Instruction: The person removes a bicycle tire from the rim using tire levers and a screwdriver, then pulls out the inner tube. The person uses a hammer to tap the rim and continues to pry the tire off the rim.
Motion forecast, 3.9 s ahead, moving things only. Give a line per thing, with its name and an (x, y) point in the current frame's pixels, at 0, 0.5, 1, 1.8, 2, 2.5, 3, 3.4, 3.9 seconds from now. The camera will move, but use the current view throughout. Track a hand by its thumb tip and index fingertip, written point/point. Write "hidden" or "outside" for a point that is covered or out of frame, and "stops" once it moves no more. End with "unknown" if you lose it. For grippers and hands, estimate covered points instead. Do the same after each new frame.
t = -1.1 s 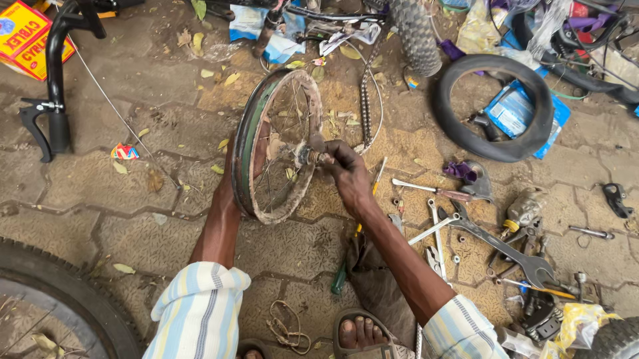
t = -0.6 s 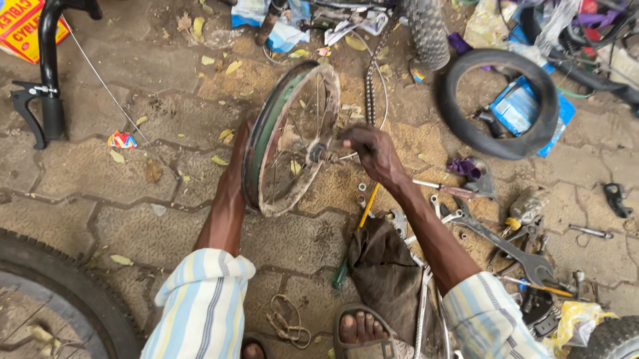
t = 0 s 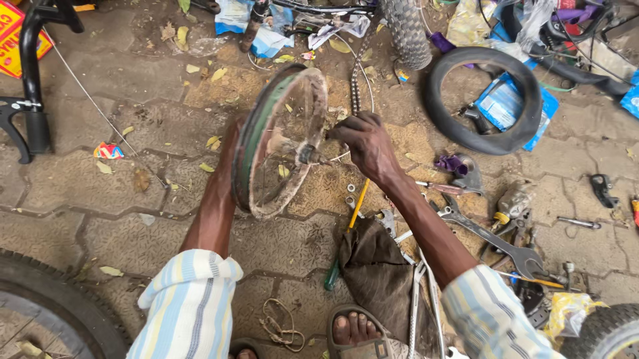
small bicycle wheel rim with green tape: (282, 142) (271, 143) (287, 142) (285, 142) (287, 141) (293, 138) (292, 140) (305, 144) (307, 145)
flat metal spanner: (334, 136) (332, 140) (347, 140) (362, 154) (364, 151) (365, 150) (346, 160) (338, 166) (336, 165)
left hand: (265, 115)/(269, 125) (246, 124)/(256, 122) (269, 117)/(268, 140) (256, 126)/(258, 133) (245, 130)/(260, 140) (260, 118)/(278, 122) (272, 125)/(276, 129) (282, 119)/(279, 146) (283, 114)/(283, 144)
right hand: (344, 137)/(322, 138) (347, 129)/(330, 136) (362, 128)/(343, 132) (316, 157)/(320, 154) (327, 152)/(330, 151) (329, 155)/(331, 149) (371, 131)/(367, 129) (339, 154)/(339, 150) (344, 148)/(341, 148)

